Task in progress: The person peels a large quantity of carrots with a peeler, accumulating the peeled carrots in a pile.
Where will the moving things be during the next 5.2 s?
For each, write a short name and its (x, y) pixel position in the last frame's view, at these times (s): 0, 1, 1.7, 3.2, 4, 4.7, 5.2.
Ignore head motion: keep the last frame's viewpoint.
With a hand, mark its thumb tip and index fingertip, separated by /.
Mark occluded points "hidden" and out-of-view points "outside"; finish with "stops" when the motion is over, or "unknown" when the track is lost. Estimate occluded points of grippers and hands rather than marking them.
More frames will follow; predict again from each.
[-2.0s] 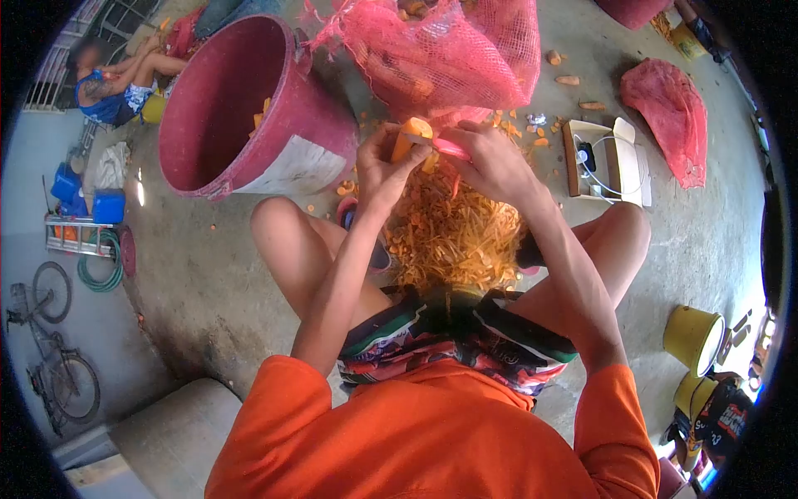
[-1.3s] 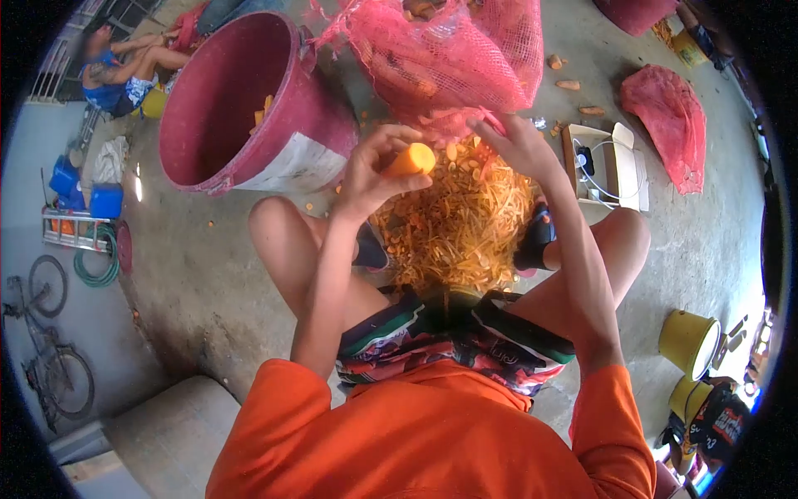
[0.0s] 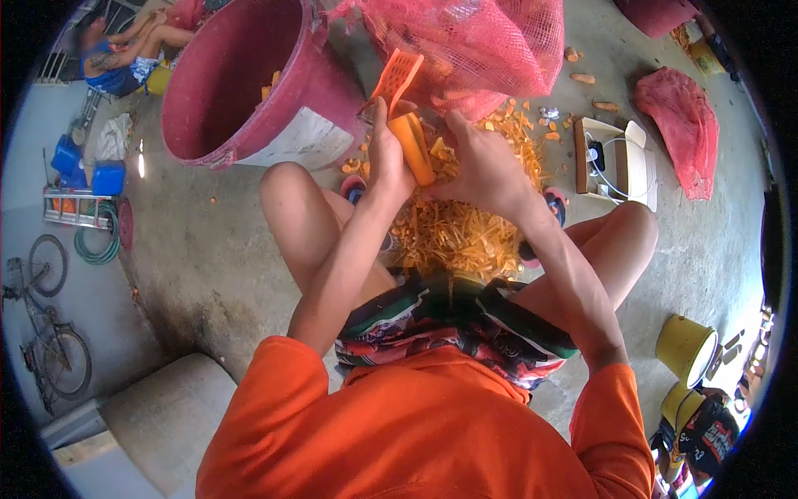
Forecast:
short peeled carrot: (413, 148) (410, 148) (401, 151) (414, 135) (401, 136) (401, 140) (447, 157)
red-handled knife: hidden hidden (429, 170) hidden (438, 160) (512, 117) (504, 74)
orange plastic peeler: (394, 82) (394, 83) (374, 100) (394, 73) (368, 82) (386, 73) (457, 103)
left hand: (374, 99)/(409, 106) (374, 100)/(410, 111) (361, 116)/(394, 120) (384, 91)/(418, 102) (362, 97)/(395, 112) (376, 91)/(401, 110) (455, 113)/(459, 133)
right hand: (434, 190)/(445, 117) (424, 187)/(447, 144) (421, 191)/(434, 164) (413, 178)/(454, 129) (412, 180)/(441, 157) (492, 122)/(486, 97) (496, 80)/(476, 73)

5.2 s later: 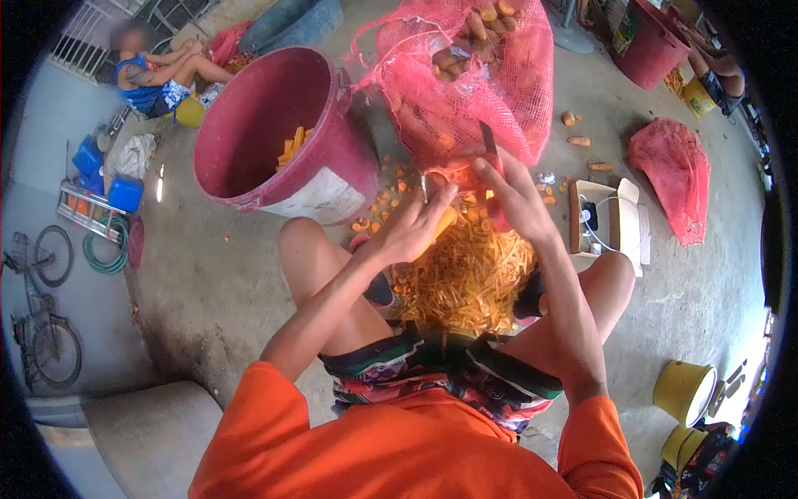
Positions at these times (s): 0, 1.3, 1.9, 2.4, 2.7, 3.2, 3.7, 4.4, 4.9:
long tapered carrot: hidden outside (399, 178) (439, 186) (447, 194) (430, 214) (438, 234) stops
red-handled knife: (491, 152) (556, 180) (580, 164) (481, 183) (482, 193) (497, 198) (528, 154) (520, 158) (491, 199)
orange plastic peeler: (453, 177) (557, 193) (561, 192) (462, 209) (466, 218) (454, 232) (485, 172) (481, 175) (456, 232)
left hand: (450, 186)/(453, 202) outside (387, 154)/(414, 153) (447, 189)/(443, 182) (457, 197)/(451, 190) (431, 181)/(446, 175) (446, 198)/(461, 194) (442, 201)/(456, 200) (445, 193)/(459, 191)
right hand: (484, 158)/(470, 151) (568, 197)/(562, 178) (584, 185)/(573, 170) (478, 191)/(476, 180) (477, 198)/(474, 191) (466, 224)/(463, 201) (496, 176)/(497, 159) (491, 178)/(490, 161) (467, 212)/(459, 197)

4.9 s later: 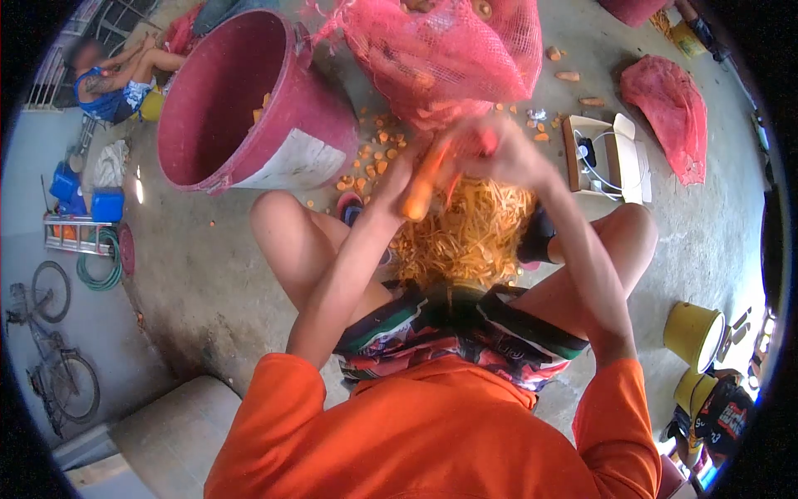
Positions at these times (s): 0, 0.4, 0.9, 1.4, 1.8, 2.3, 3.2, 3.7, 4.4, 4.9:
red-handled knife: (485, 137) (471, 154) (497, 114) (528, 89) (518, 95) (467, 153) (514, 88) (492, 122) (492, 103) (512, 96)
orange plastic peeler: (449, 178) (437, 197) (455, 136) (480, 108) (472, 125) (428, 198) (463, 111) (444, 160) (445, 145) (466, 118)
left hand: (430, 136)/(446, 132) (430, 135)/(447, 133) (423, 142)/(441, 140) (421, 138)/(439, 139) (420, 139)/(439, 142) (425, 132)/(443, 130) (419, 137)/(437, 137) (417, 128)/(435, 123) (422, 120)/(442, 116) (425, 140)/(445, 142)
right hand: (458, 154)/(447, 137) (456, 163)/(446, 143) (466, 135)/(462, 113) (480, 114)/(476, 98) (479, 114)/(476, 105) (444, 181)/(431, 165) (476, 105)/(474, 88) (456, 142)/(451, 125) (456, 128)/(456, 109) (478, 114)/(478, 99)

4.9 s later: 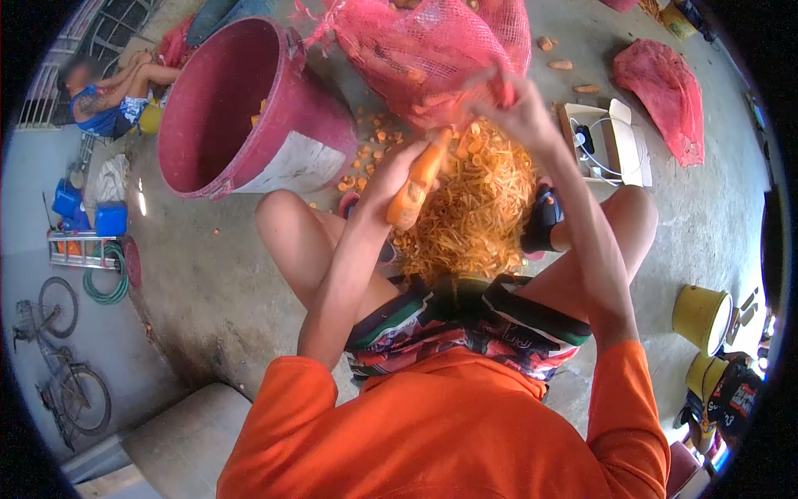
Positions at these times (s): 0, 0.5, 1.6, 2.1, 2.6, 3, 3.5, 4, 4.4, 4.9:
long tapered carrot: (419, 181) (411, 172) (416, 175) (414, 171) (416, 172) (413, 182) (419, 180) (418, 178) (419, 174) (418, 151)
red-handled knife: (503, 85) (502, 91) (516, 73) (496, 101) (472, 137) (474, 133) (521, 71) (516, 80) (532, 67) (479, 129)
orange plastic peeler: (459, 110) (458, 140) (463, 101) (449, 149) (431, 190) (430, 186) (466, 96) (458, 109) (494, 84) (440, 168)
left hand: (420, 134)/(440, 135) (409, 127)/(430, 122) (419, 130)/(435, 127) (415, 120)/(438, 116) (422, 123)/(437, 116) (422, 121)/(445, 117) (426, 137)/(443, 140) (418, 130)/(439, 131) (409, 133)/(449, 137) (410, 125)/(431, 116)
right hand: (470, 105)/(470, 90) (462, 117)/(461, 103) (466, 100)/(464, 82) (457, 121)/(455, 101) (437, 167)/(425, 146) (437, 159)/(427, 140) (478, 90)/(476, 72) (466, 108)/(464, 92) (488, 84)/(492, 71) (445, 150)/(441, 132)

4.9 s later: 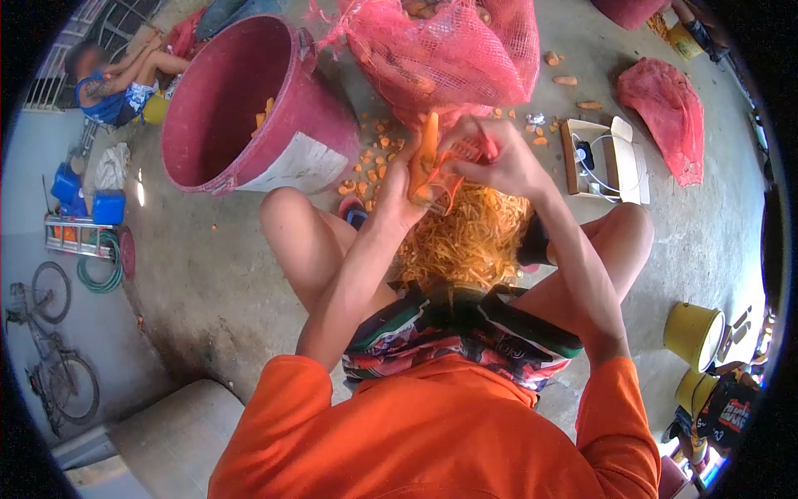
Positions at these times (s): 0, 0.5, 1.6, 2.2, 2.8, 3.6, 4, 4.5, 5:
long tapered carrot: (424, 160) (419, 158) (422, 155) (420, 126) (420, 130) (432, 128) (422, 129) (434, 140) (411, 137)
red-handled knife: (486, 142) (511, 118) (515, 110) (440, 152) (440, 158) (449, 148) (459, 153) (448, 163) (478, 132)
orange plastic peeler: (446, 178) (455, 163) (471, 125) (459, 204) (464, 206) (465, 196) (471, 219) (452, 222) (480, 166)
left hand: (418, 134)/(439, 126) (414, 132)/(435, 126) (414, 136)/(437, 139) (464, 167)/(428, 114) (469, 176)/(428, 118) (463, 156)/(445, 128) (455, 165)/(439, 121) (459, 180)/(450, 133) (421, 148)/(402, 117)
right hand: (452, 162)/(449, 143) (469, 139)/(466, 120) (495, 116)/(502, 98) (454, 177)/(444, 159) (456, 176)/(453, 163) (464, 163)/(459, 151) (448, 183)/(446, 192) (437, 187)/(438, 191) (476, 143)/(475, 136)

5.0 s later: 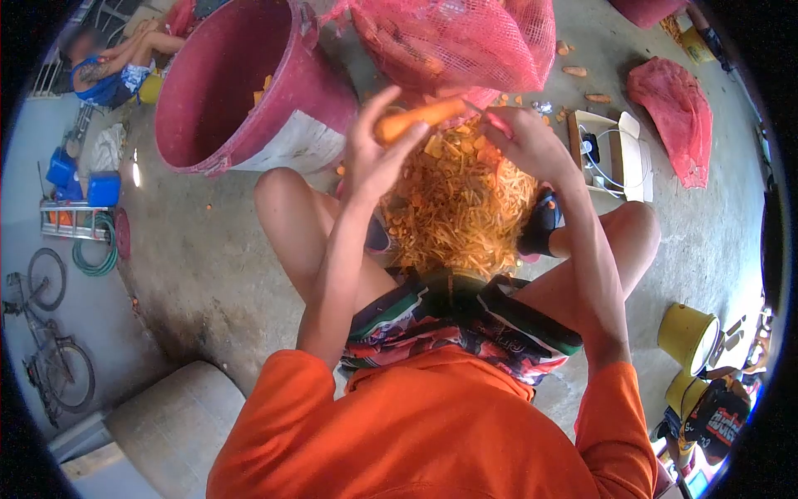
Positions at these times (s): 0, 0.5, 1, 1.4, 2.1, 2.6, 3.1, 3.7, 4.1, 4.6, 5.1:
long tapered carrot: (418, 119) (434, 119) (418, 118) (423, 112) (415, 136) (279, 74) (262, 86) stops
thick unpeeled carrot: hidden hidden hidden hidden hidden hidden hidden outside (404, 95) (419, 128) (432, 129)
red-handled knife: (489, 117) (471, 125) (503, 111) (499, 117) (510, 114) (522, 111) (529, 108) (531, 115) (452, 113) (496, 112) (542, 77)
orange plastic peeler: (489, 153) (477, 166) (499, 150) (503, 157) (511, 174) (525, 159) (539, 152) (531, 153) (444, 163) (469, 141) (496, 119)
left hand: (428, 131)/(408, 98) (446, 126)/(436, 108) (437, 144)/(425, 119) (429, 126)/(432, 115) (414, 134)/(393, 106) (267, 77)/(308, 62) outside outside (415, 116)/(392, 84) (423, 162)/(410, 112) (448, 165)/(436, 105)
right hand: (487, 129)/(485, 121) (470, 135)/(469, 119) (491, 115)/(496, 110) (495, 127)/(505, 127) (510, 127)/(515, 120) (519, 127)/(526, 122) (533, 125)/(539, 116) (542, 134)/(532, 111) (458, 131)/(451, 103) (492, 131)/(492, 118) (503, 115)/(503, 92)

